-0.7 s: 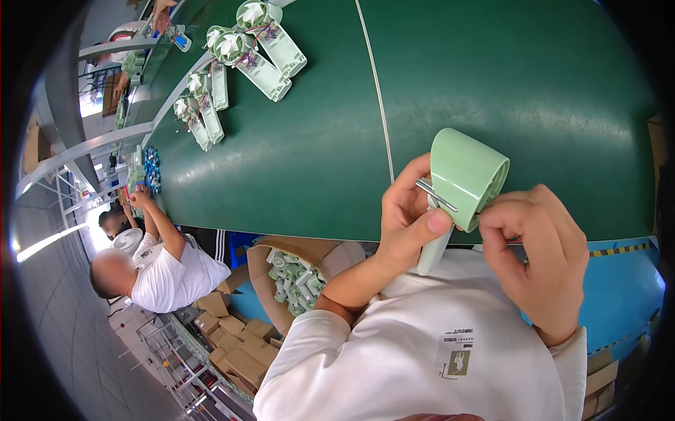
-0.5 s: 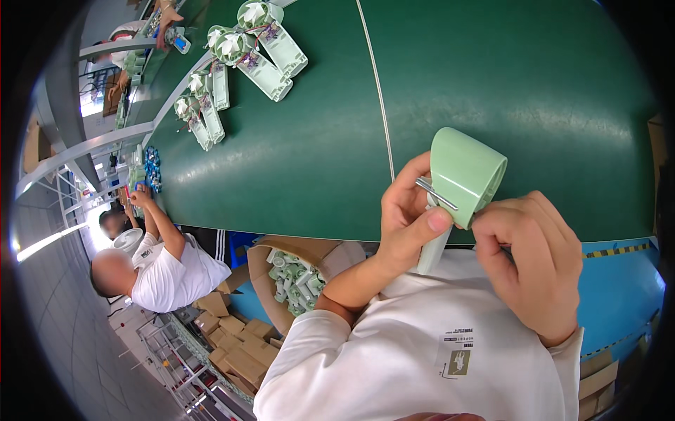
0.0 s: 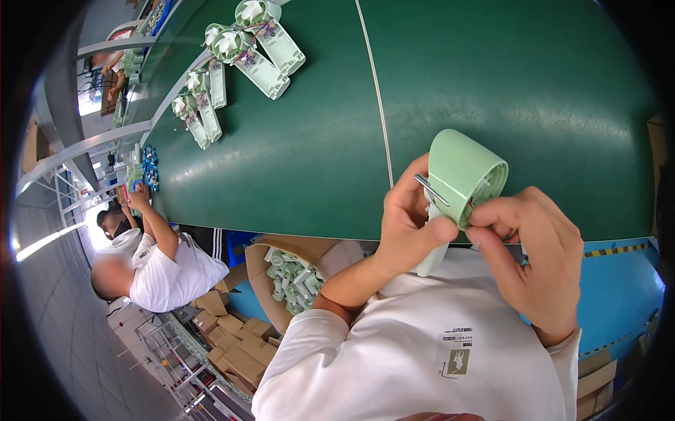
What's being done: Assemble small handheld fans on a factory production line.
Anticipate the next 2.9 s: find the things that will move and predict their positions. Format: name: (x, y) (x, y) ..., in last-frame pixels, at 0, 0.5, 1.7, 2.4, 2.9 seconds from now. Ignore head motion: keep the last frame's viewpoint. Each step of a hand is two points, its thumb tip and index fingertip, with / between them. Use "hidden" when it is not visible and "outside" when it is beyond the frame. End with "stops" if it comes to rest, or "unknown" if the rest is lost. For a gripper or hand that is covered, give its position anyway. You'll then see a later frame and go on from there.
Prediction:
light green handheld fan: (460, 187) (461, 192) (453, 186) (479, 181) (475, 181)
thin silver metal rod: (431, 189) hidden (415, 189) (466, 180) (453, 162)
left hand: (446, 227)/(441, 151) (433, 213)/(472, 174) (427, 226)/(447, 161) (448, 182)/(462, 148) (447, 163)/(481, 162)
right hand: (482, 227)/(488, 219) (483, 248)/(481, 231) (484, 232)/(488, 220) (506, 212)/(505, 208) (507, 211)/(514, 212)

